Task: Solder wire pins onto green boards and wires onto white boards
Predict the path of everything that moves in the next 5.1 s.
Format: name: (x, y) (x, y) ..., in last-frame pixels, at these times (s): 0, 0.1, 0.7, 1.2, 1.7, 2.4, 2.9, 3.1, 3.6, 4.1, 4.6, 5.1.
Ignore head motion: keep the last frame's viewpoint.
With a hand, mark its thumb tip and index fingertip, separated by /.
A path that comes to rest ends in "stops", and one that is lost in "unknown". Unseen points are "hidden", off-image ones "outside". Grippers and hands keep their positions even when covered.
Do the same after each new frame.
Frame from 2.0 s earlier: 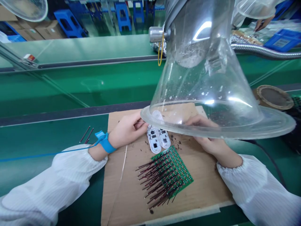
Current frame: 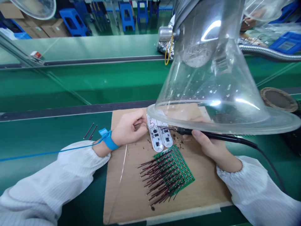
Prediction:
black soldering iron: (205, 134) (204, 137) (198, 139) (208, 128) (222, 122) (222, 119) (193, 145) (187, 163) (178, 162) (180, 160) (200, 166) (251, 189)
silver solder wire: (126, 154) (126, 154) (126, 154) (126, 143) (136, 180) (124, 165) (83, 190) (88, 184) (82, 189) (81, 187) (81, 194) (161, 185)
green board with wire pins: (171, 173) (171, 173) (171, 173) (171, 173) (171, 173) (171, 173) (171, 173) (169, 173) (162, 161) (166, 166) (166, 168) (168, 171)
white oval circuit board: (155, 134) (155, 134) (155, 134) (155, 134) (155, 129) (58, 102) stops
white oval circuit board: (165, 131) (165, 131) (165, 131) (165, 131) (167, 130) (73, 84) stops
short red and black wire pin: hidden hidden hidden hidden hidden hidden hidden hidden (84, 128) (81, 129) (79, 132) (165, 159)
left hand: (145, 125)/(145, 126) (146, 125)/(146, 127) (147, 127)/(147, 128) (136, 113)/(139, 111) (167, 169)/(177, 155) (133, 97)/(136, 99) (87, 131)/(84, 128) (92, 131)/(89, 128) (85, 130)/(85, 132) (83, 129)/(86, 128) (83, 130)/(85, 131) (168, 161)/(165, 162)
right hand: (190, 131)/(185, 130) (188, 132)/(182, 132) (181, 137)/(177, 132) (200, 123)/(193, 125) (206, 112)/(201, 116) (210, 108)/(200, 112) (183, 157)/(175, 139) (184, 197)/(166, 151) (168, 176)/(160, 152) (174, 181)/(164, 157) (186, 164)/(177, 156) (222, 176)/(218, 166)

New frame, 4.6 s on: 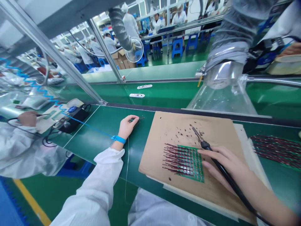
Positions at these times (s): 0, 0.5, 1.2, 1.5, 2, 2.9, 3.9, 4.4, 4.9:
black soldering iron: (219, 166) (272, 198) (262, 196) (260, 195) (256, 193) (255, 193) (237, 184) (229, 180) (253, 192)
silver solder wire: (128, 154) (180, 167) (181, 168) (181, 167) (183, 165) (183, 164) (157, 129) (125, 152) (127, 152)
short red and black wire pin: (136, 119) (188, 151) (188, 155) (188, 155) (189, 155) (189, 154) hidden hidden hidden
left hand: (139, 118)/(139, 120) (190, 153)/(187, 154) (189, 157)/(187, 157) (189, 156)/(186, 157) (189, 155)/(186, 157) (189, 155)/(186, 157) (162, 128)/(161, 128) (139, 120)/(139, 121) (145, 120)/(143, 122)
right hand: (205, 161)/(198, 152) (241, 179)/(239, 172) (233, 180)/(234, 176) (232, 182)/(232, 176) (228, 181)/(230, 175) (228, 180)/(229, 175) unknown

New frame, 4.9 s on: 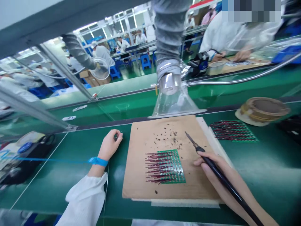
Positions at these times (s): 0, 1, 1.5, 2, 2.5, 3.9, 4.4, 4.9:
black soldering iron: (217, 173) (217, 170) (223, 174) (221, 132) (197, 132) (197, 138) (198, 142) (198, 141)
silver solder wire: (108, 176) (125, 167) (133, 162) (142, 163) (139, 156) stops
right hand: (205, 164)/(199, 156) (211, 163)/(202, 151) (208, 161)/(204, 153) (220, 128)/(213, 130) (192, 127)/(192, 133) (189, 133)/(186, 134) (185, 139)/(184, 137) (186, 137)/(183, 135)

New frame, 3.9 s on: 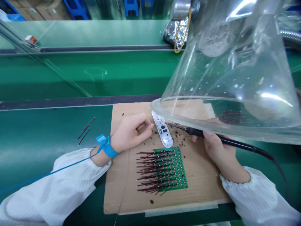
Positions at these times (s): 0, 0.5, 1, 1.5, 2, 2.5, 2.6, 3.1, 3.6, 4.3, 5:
black soldering iron: (214, 137) (211, 142) (213, 141) (227, 137) (230, 137) (214, 147) (214, 147) (215, 146) (217, 147) (264, 188) (244, 191)
silver solder wire: (128, 162) (128, 160) (127, 162) (126, 183) (118, 166) (80, 187) (81, 181) (82, 179) (81, 179) (163, 166) (166, 176)
white oval circuit board: (162, 129) (162, 129) (162, 129) (165, 129) (81, 90) stops
short red and black wire pin: (89, 124) (89, 124) (89, 124) (89, 124) (88, 123) (88, 122) (86, 123) (81, 123) (82, 122) (169, 160) (169, 160)
left hand: (153, 126)/(149, 129) (153, 126)/(148, 130) (149, 124)/(145, 128) (166, 161)/(174, 151) (131, 100)/(129, 107) (84, 128)/(84, 125) (88, 124)/(87, 126) (85, 124)/(85, 116) (87, 122)/(89, 126) (168, 160)/(164, 161) (168, 162)/(165, 164)
right hand: (202, 129)/(195, 128) (193, 135)/(189, 130) (195, 133)/(190, 129) (219, 124)/(209, 125) (223, 122)/(211, 123) (201, 139)/(193, 129) unknown

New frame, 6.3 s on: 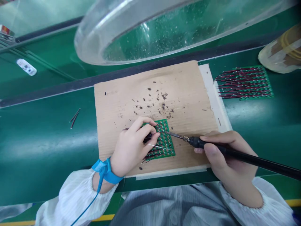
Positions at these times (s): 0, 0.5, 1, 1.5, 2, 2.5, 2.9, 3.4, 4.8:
black soldering iron: (228, 152) (228, 151) (228, 152) (228, 152) (231, 150) (228, 152) (236, 150) (208, 146) (226, 149)
silver solder wire: (158, 147) (157, 145) (157, 143) (156, 143) (157, 143) (158, 144) (157, 142) (137, 128) (148, 136)
short red and black wire pin: (75, 116) (75, 116) (75, 116) (75, 116) (75, 116) (75, 116) (75, 116) (75, 116) (150, 127)
left hand: (156, 133)/(154, 136) (157, 133)/(154, 135) (157, 133)/(154, 136) (157, 134)/(155, 136) (157, 133)/(154, 136) (157, 133)/(154, 136) (157, 133)/(154, 136) (138, 122)/(138, 115) (151, 128)/(148, 130)
right hand: (201, 146)/(204, 141) (201, 144)/(203, 141) (200, 144)/(202, 141) (200, 144)/(202, 142) (206, 143)/(207, 140) (200, 143)/(201, 140) (216, 142)/(215, 137) (183, 150)/(184, 136) (200, 141)/(204, 129)

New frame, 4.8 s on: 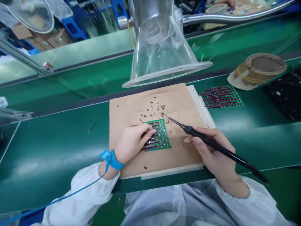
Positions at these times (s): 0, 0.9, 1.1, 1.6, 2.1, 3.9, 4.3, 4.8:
black soldering iron: (211, 143) (212, 146) (211, 146) (209, 146) (210, 146) (184, 134) (174, 137) (186, 140)
silver solder wire: (151, 138) (155, 143) (156, 143) (157, 143) (157, 142) (93, 169) (93, 165) (131, 125)
green board with wire pins: (156, 135) (156, 135) (156, 135) (156, 135) (156, 135) (156, 135) (148, 130) (150, 131)
short red and black wire pin: (93, 126) (93, 126) (93, 126) (93, 126) (93, 126) (87, 119) (90, 118) (133, 123)
left hand: (154, 131)/(151, 134) (156, 134)/(154, 136) (157, 133)/(154, 137) (156, 133)/(154, 136) (157, 134)/(154, 137) (96, 121)/(94, 123) (99, 120)/(99, 123) (137, 124)/(139, 123)
right hand: (192, 140)/(194, 130) (192, 143)/(192, 138) (191, 143)/(191, 138) (190, 143)/(189, 139) (191, 143)/(190, 139) (174, 144)/(174, 135) (166, 142)/(163, 133) (175, 136)/(171, 132)

